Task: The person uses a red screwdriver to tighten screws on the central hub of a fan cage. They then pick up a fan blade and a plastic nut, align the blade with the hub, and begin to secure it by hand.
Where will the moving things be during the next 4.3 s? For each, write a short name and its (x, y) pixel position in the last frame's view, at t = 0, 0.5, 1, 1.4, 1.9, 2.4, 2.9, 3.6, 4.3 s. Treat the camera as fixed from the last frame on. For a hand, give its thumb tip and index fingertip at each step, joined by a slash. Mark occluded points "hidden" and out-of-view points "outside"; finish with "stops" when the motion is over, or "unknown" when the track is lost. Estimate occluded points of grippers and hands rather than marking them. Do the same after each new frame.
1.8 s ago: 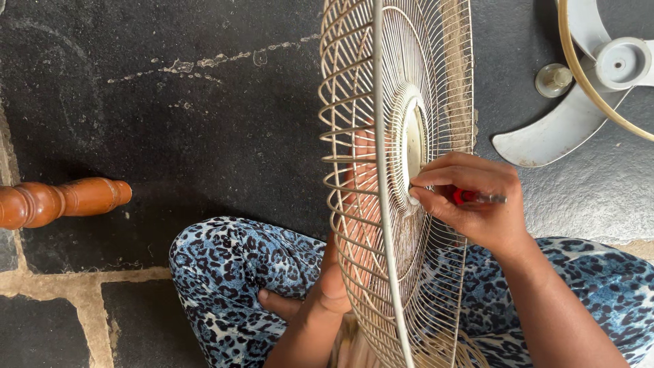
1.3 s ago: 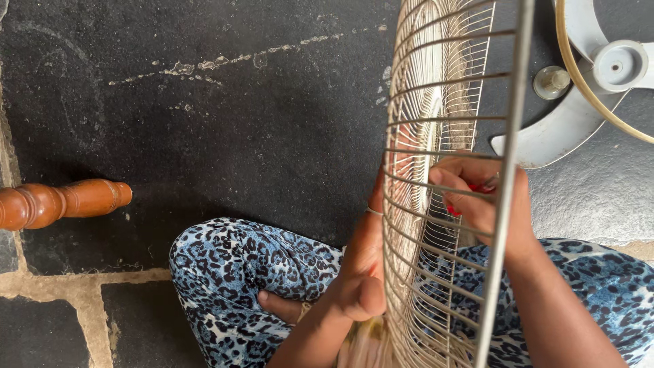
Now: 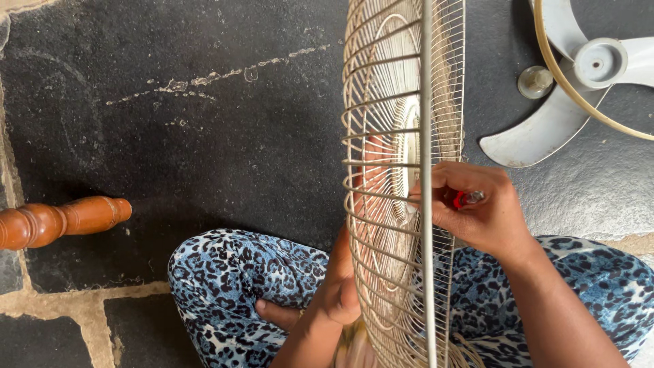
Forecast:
round wire fan cage: (406, 164) (398, 160) (400, 159) (427, 162) (413, 164) (405, 160) (399, 159) (410, 159) (416, 160)
red-handled screwdriver: (465, 199) (451, 198) (463, 204) (460, 183) (471, 205) (444, 199) (456, 207) (470, 202) (475, 198)
left hand: (348, 286)/(375, 196) (336, 277)/(371, 194) (337, 282)/(358, 193) (372, 305)/(388, 199) (360, 285)/(381, 201) (342, 282)/(369, 187) (337, 279)/(353, 187) (360, 278)/(373, 188) (362, 279)/(379, 183)
right hand: (418, 202)/(416, 186) (408, 200)/(412, 197) (412, 200)/(412, 188) (419, 184)/(426, 202) (428, 208)/(425, 188) (410, 198)/(407, 214) (410, 202)/(412, 193) (427, 201)/(423, 189) (430, 203)/(426, 191)

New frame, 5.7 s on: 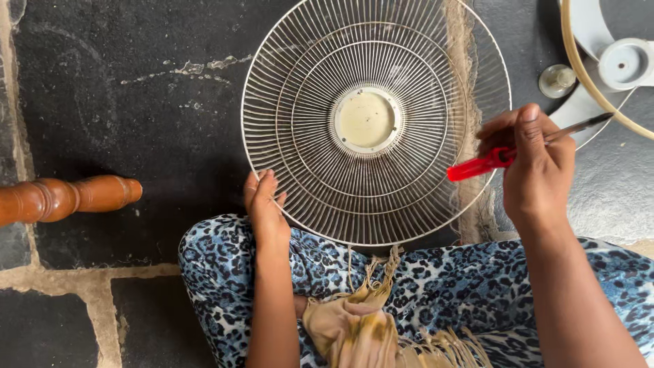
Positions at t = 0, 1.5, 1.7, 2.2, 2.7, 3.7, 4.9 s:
red-handled screwdriver: (511, 154) (280, 131) (288, 135) (312, 136) (315, 136) (321, 139) (321, 137)
left hand: (268, 175)/(257, 163) (305, 130)/(303, 120) (313, 132)/(311, 122) (341, 138)/(334, 126) (343, 137)/(336, 126) (350, 139)/(344, 130) (338, 136)/(325, 122)
right hand: (533, 108)/(490, 137) (383, 171)/(389, 157) (381, 178)/(387, 164) (378, 181)/(386, 166) stops

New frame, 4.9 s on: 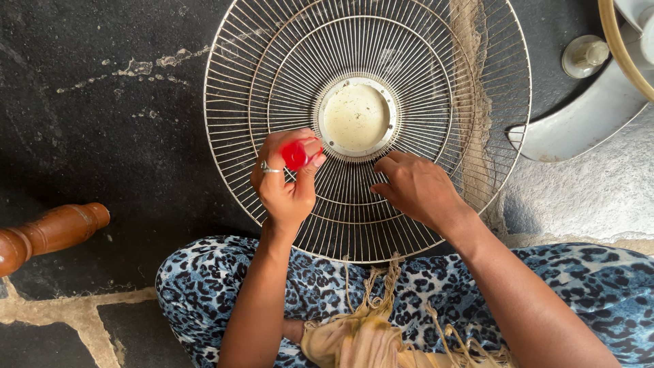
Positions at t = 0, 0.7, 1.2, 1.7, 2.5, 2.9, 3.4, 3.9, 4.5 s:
left hand: (323, 150)/(306, 135) (331, 155)/(313, 146) (333, 155)/(313, 144) (336, 153)/(310, 139) (328, 152)/(284, 135) (295, 142)/(279, 120) (303, 160)/(296, 133) (316, 165)/(310, 147) (310, 160)/(310, 148)

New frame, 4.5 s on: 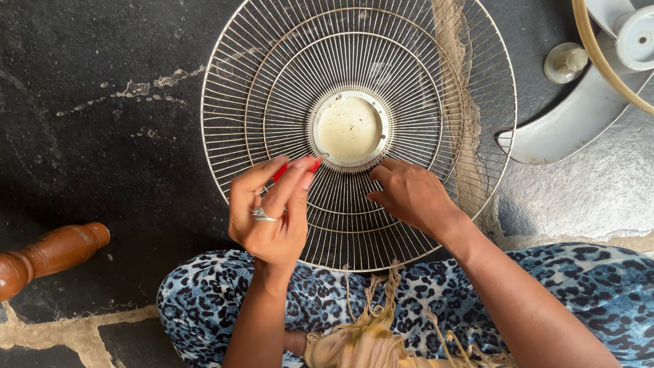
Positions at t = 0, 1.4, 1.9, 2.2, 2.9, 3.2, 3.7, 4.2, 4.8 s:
round wire fan cage: (354, 126) (350, 128) (358, 153) stops
red-handled screwdriver: (297, 168) (291, 191) (291, 185) (300, 190) (318, 201) (328, 208) (337, 215) (326, 204) (335, 212)
left hand: (302, 171)/(301, 160) (299, 166)/(316, 150) (280, 152)/(306, 110) (327, 199)/(323, 111) (328, 210)/(311, 184) (340, 218)/(327, 197) (349, 214)/(346, 190) (329, 197)/(342, 181) (355, 214)/(355, 187)
right hand: (370, 199)/(376, 177) (381, 214)/(400, 138) (324, 209)/(332, 154) (312, 221)/(315, 175) (316, 216)/(314, 172) (316, 220)/(326, 184) (330, 218)/(333, 187) (339, 201)/(323, 178) (346, 203)/(335, 178)

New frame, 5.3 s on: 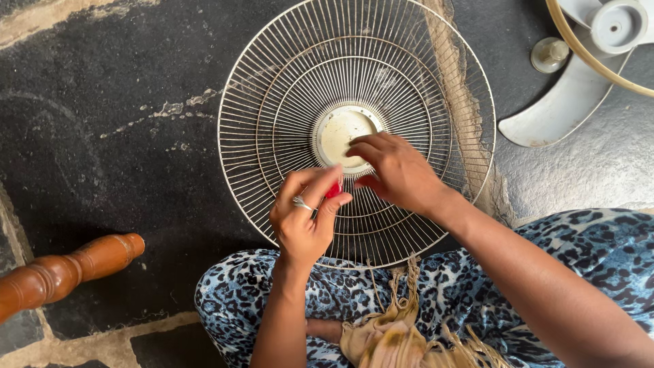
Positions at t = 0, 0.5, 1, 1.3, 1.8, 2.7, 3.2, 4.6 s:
round wire fan cage: (353, 135) (343, 136) (340, 126) (340, 125) (343, 125) (340, 134) (350, 131) (346, 130)
red-handled screwdriver: (334, 188) (323, 170) (319, 162) (324, 160) (320, 156) (314, 173) (300, 170) (360, 179)
left hand: (349, 193)/(337, 168) (335, 171)/(320, 150) (333, 164)/(312, 144) (336, 163)/(318, 146) (330, 159)/(316, 144) (326, 178)/(309, 170) (321, 171)/(308, 171) (385, 183)/(355, 163)
right hand: (363, 187)/(353, 155) (367, 238)/(356, 168) (370, 218)/(353, 160) (368, 217)/(352, 160) (369, 217)/(353, 160) (384, 169)/(402, 104) (384, 198)/(391, 144) (362, 184)/(358, 161)

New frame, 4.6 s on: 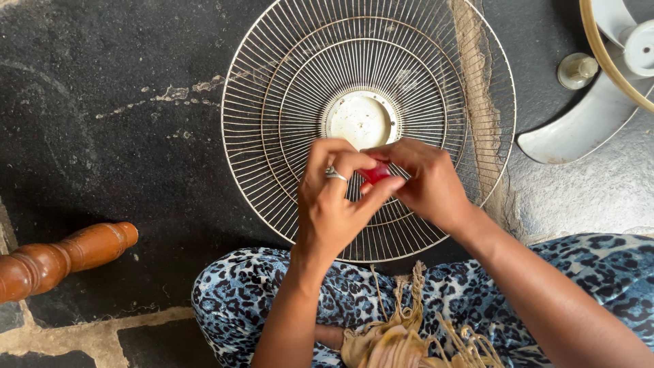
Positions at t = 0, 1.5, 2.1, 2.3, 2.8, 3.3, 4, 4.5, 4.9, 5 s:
red-handled screwdriver: (374, 173) (335, 166) (326, 158) (334, 158) (331, 161) (332, 164) (132, 182) (180, 153) (189, 148) (189, 148)
left hand: (400, 180)/(371, 155) (351, 158)/(338, 147) (326, 164)/(316, 138) (348, 160)/(329, 137) (344, 160)/(327, 139) (334, 162)/(317, 141) (87, 222)/(87, 227) (153, 174)/(165, 170) (154, 166)/(152, 168) (160, 161)/(157, 160)
right hand: (374, 179)/(373, 154) (374, 207)/(366, 162) (375, 210)/(366, 165) (367, 212)/(361, 157) (362, 212)/(352, 158) (363, 213)/(354, 158) (365, 204)/(366, 154) (366, 200)/(364, 150) stops

